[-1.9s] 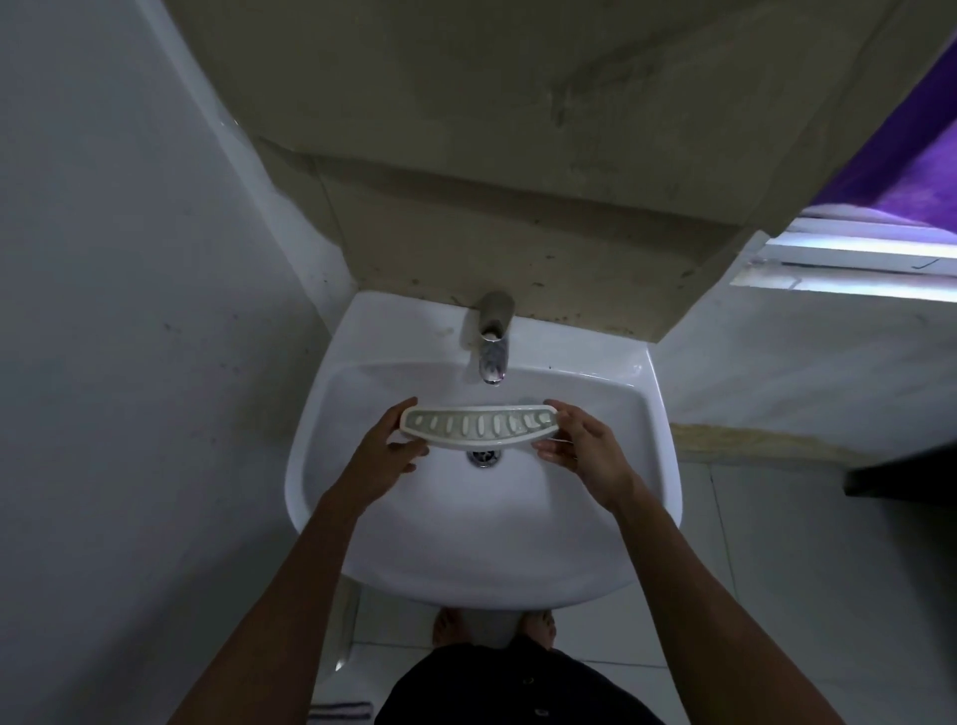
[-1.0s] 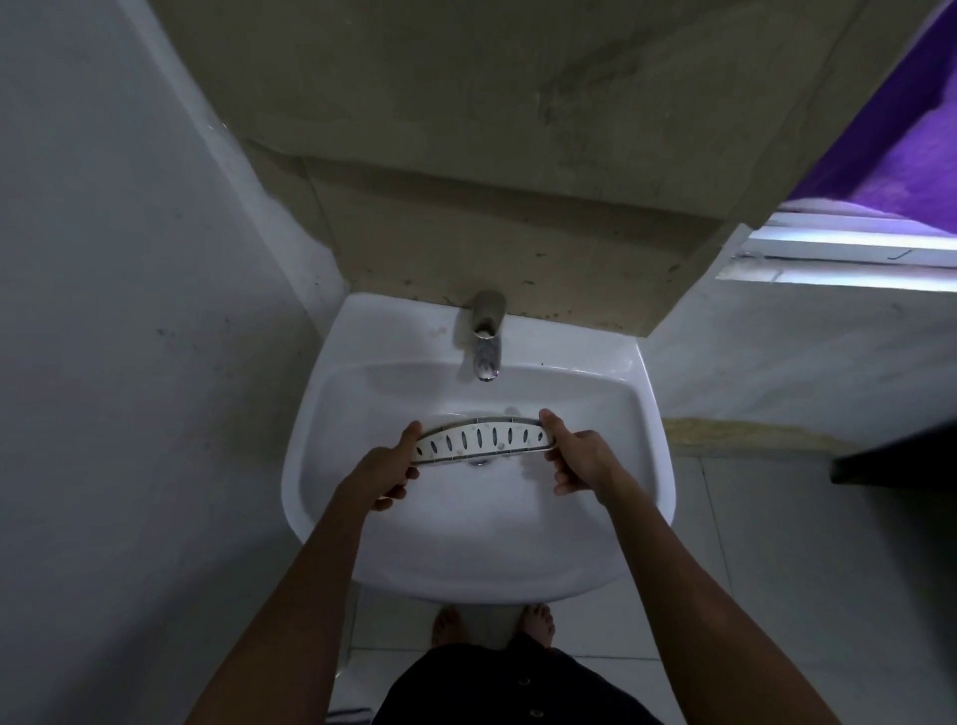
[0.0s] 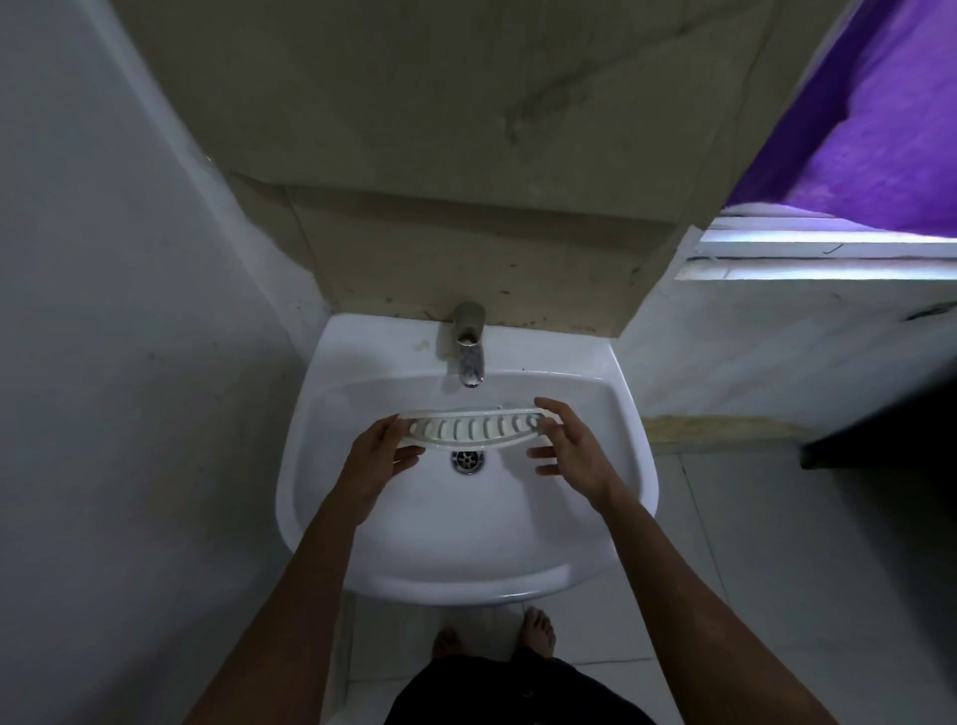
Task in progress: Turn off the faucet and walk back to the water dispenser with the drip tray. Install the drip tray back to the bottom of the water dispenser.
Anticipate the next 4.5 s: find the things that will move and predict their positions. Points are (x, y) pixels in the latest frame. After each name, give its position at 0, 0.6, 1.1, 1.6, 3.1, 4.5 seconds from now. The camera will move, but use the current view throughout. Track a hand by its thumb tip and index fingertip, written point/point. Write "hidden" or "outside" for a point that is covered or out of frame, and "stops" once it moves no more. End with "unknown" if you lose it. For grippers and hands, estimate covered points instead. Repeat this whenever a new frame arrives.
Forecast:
white slotted drip tray: (474, 428) (497, 423) (622, 425) (846, 439) outside outside
left hand: (401, 423)/(411, 421) (420, 420)/(434, 427) (543, 406)/(554, 420) (767, 400)/(766, 420) outside outside
right hand: (543, 415)/(534, 402) (579, 413)/(568, 407) (715, 424)/(697, 421) (954, 462)/(925, 461) outside outside

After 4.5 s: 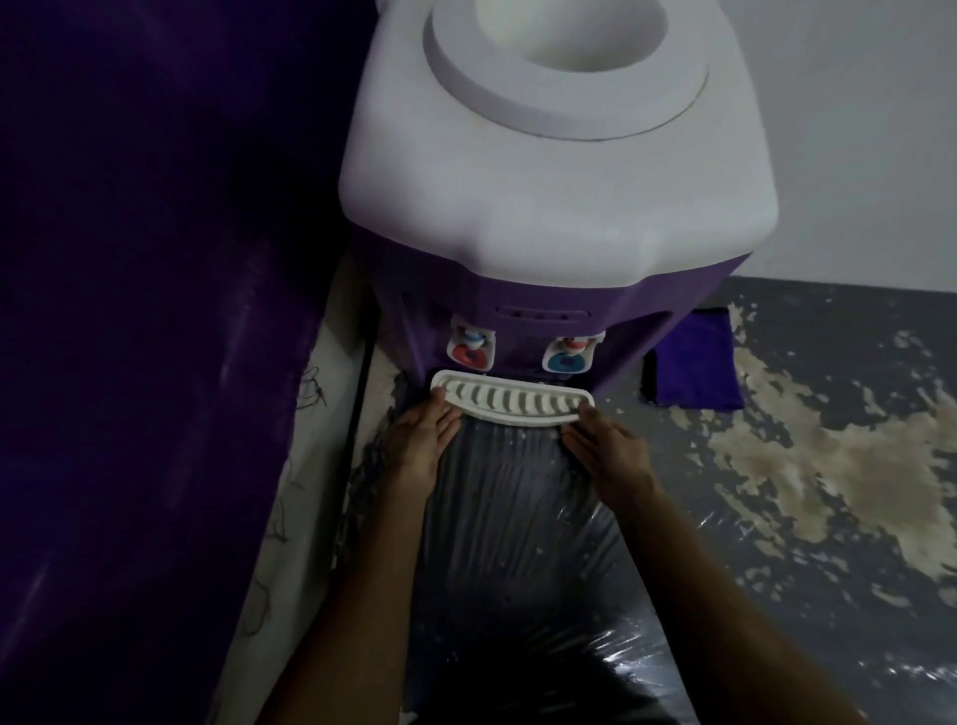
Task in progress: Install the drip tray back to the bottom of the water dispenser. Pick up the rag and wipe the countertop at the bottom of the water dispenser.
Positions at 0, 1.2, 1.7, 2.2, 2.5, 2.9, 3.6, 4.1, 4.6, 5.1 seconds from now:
purple rag with black trim: (694, 360) (694, 360) (694, 360) (694, 360) (694, 360) (694, 360) (694, 360) (690, 354) (705, 363) (694, 392)
left hand: (445, 394)/(452, 398) (439, 377)/(447, 386) (441, 376)/(442, 389) (444, 379)/(443, 387) (442, 378)/(447, 388) (499, 408)/(501, 419) (677, 376)/(666, 371) (692, 338)/(650, 334) (691, 350)/(683, 372) (669, 382)/(655, 383)
right hand: (580, 409)/(572, 414) (580, 380)/(592, 401) (579, 380)/(589, 401) (578, 384)/(588, 402) (576, 387)/(587, 402) (600, 395)/(608, 404) (730, 366)/(732, 371) (723, 335)/(734, 340) (747, 341)/(748, 365) (741, 390)/(752, 360)

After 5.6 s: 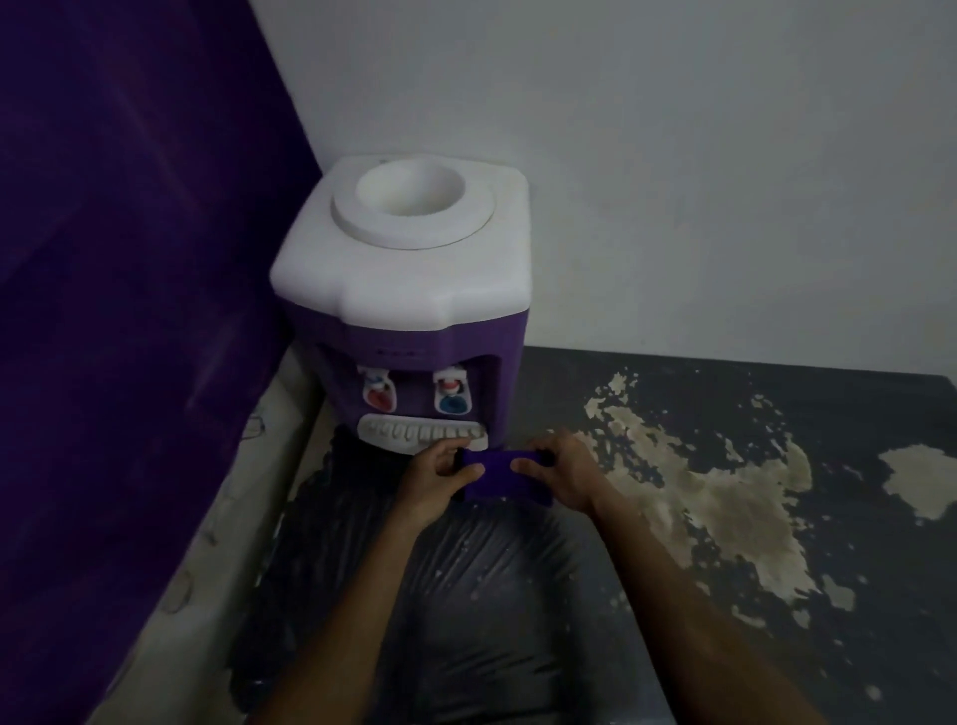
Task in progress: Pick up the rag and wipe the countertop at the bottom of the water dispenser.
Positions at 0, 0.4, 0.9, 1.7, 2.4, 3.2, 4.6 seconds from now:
purple rag with black trim: (504, 475) (442, 482) (429, 475) (449, 453) (444, 458) (456, 446) (451, 441)
left hand: (480, 469)/(474, 445) (409, 465)/(411, 464) (404, 466)/(406, 465) (429, 444)/(437, 438) (429, 454)/(439, 446) (420, 441)/(433, 449) (414, 439)/(432, 446)
right hand: (517, 464)/(515, 462) (456, 463)/(463, 457) (442, 455)/(452, 450) (426, 473)/(449, 429) (426, 475)/(451, 434) (441, 463)/(462, 426) (452, 466)/(453, 422)

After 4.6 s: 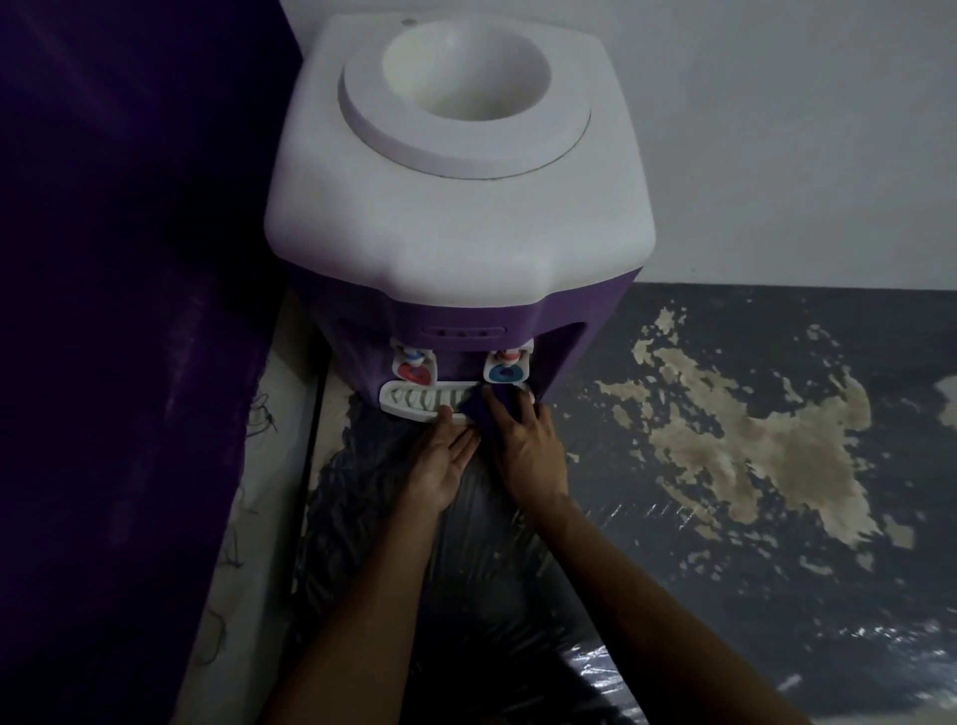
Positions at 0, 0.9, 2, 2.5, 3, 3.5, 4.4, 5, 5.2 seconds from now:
purple rag with black trim: (492, 407) (501, 405) (515, 403) (520, 401) (489, 406) (504, 406) (479, 404) (465, 425) (506, 416)
left hand: (450, 408)/(467, 411) (450, 408)/(470, 410) (450, 407)/(467, 411) (450, 407)/(465, 407) (441, 409)/(459, 409) (441, 406)/(459, 408) (426, 401)/(444, 408) (427, 401)/(446, 409) (417, 400)/(443, 408)
right hand: (497, 437)/(494, 386) (494, 428)/(487, 393) (515, 437)/(502, 398) (514, 426)/(509, 392) (489, 435)/(478, 399) (505, 436)/(497, 391) (479, 431)/(471, 384) (457, 467)/(472, 405) (498, 463)/(518, 402)

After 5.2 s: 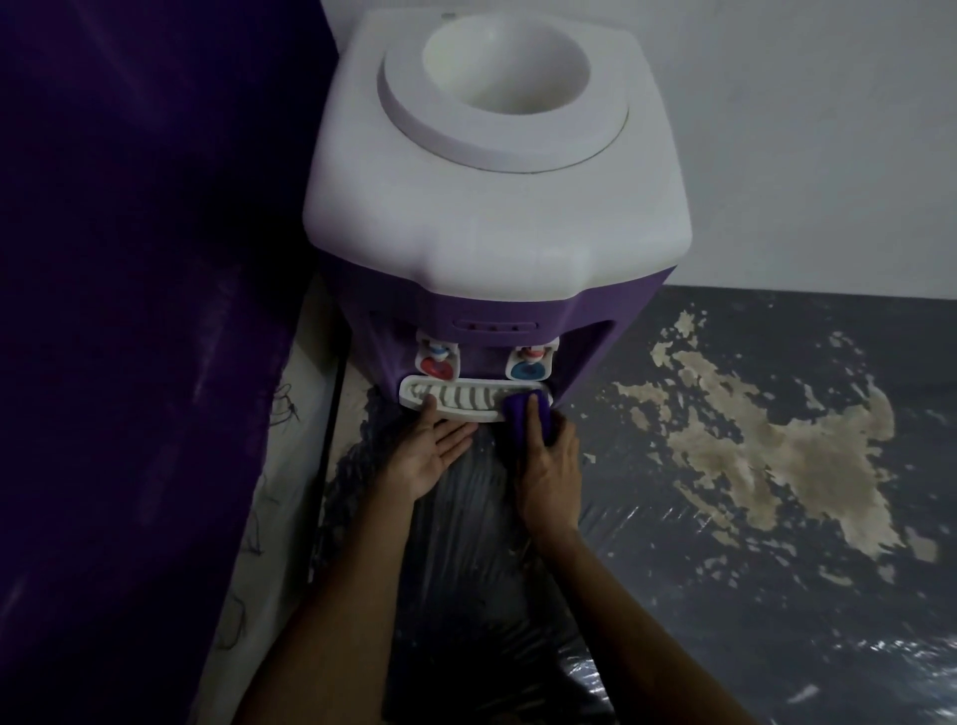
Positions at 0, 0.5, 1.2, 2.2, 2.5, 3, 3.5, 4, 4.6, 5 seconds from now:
white slotted drip tray: (474, 398) (474, 397) (463, 398) (454, 394) (438, 393) (508, 396) (501, 392) (499, 392) (493, 398) (479, 396)
purple rag with black trim: (525, 414) (517, 404) (495, 393) (484, 393) (466, 392) (441, 394) (448, 400) (457, 399) (427, 392) (433, 404)
left hand: (436, 396)/(462, 404) (428, 392)/(451, 414) (419, 394)/(432, 405) (418, 394)/(431, 403) (420, 395)/(435, 404) (414, 397)/(435, 402) (410, 397)/(431, 405) (408, 401)/(428, 405) (383, 399)/(422, 405) (390, 404)/(422, 404)
right hand: (516, 461)/(538, 400) (512, 448)/(527, 387) (499, 422)/(504, 377) (481, 427)/(468, 388) (469, 423)/(459, 398) (445, 420)/(434, 388) (437, 426)/(446, 388) (450, 426)/(449, 393) (434, 430)/(417, 392) (434, 444)/(421, 405)

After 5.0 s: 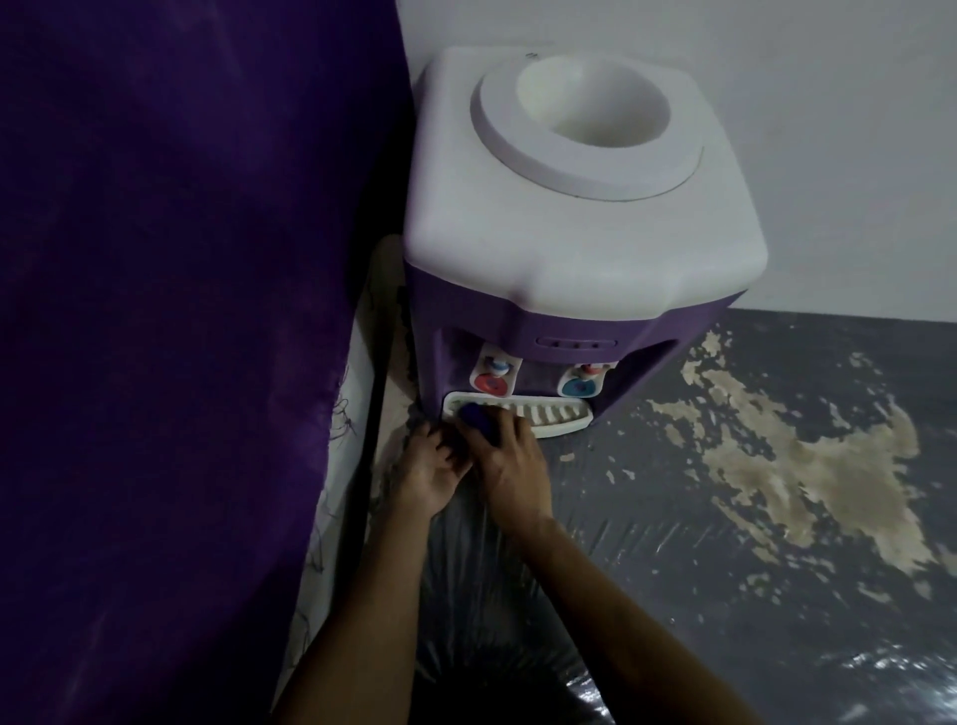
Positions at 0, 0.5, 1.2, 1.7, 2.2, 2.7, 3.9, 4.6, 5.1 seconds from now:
purple rag with black trim: (478, 420) (594, 426) (572, 469) (551, 465) (487, 453) (581, 448) (461, 447) (456, 453) (603, 448)
left hand: (432, 420)/(463, 420) (463, 412)/(471, 419) (458, 416)/(457, 426) (456, 399)/(458, 413) stops
right hand: (479, 459)/(467, 420) (590, 465)/(584, 430) (547, 494)/(576, 459) (526, 500)/(556, 463) (458, 474)/(480, 426) (555, 471)/(585, 441) (406, 484)/(442, 435) (412, 490)/(432, 443) (585, 470)/(603, 439)

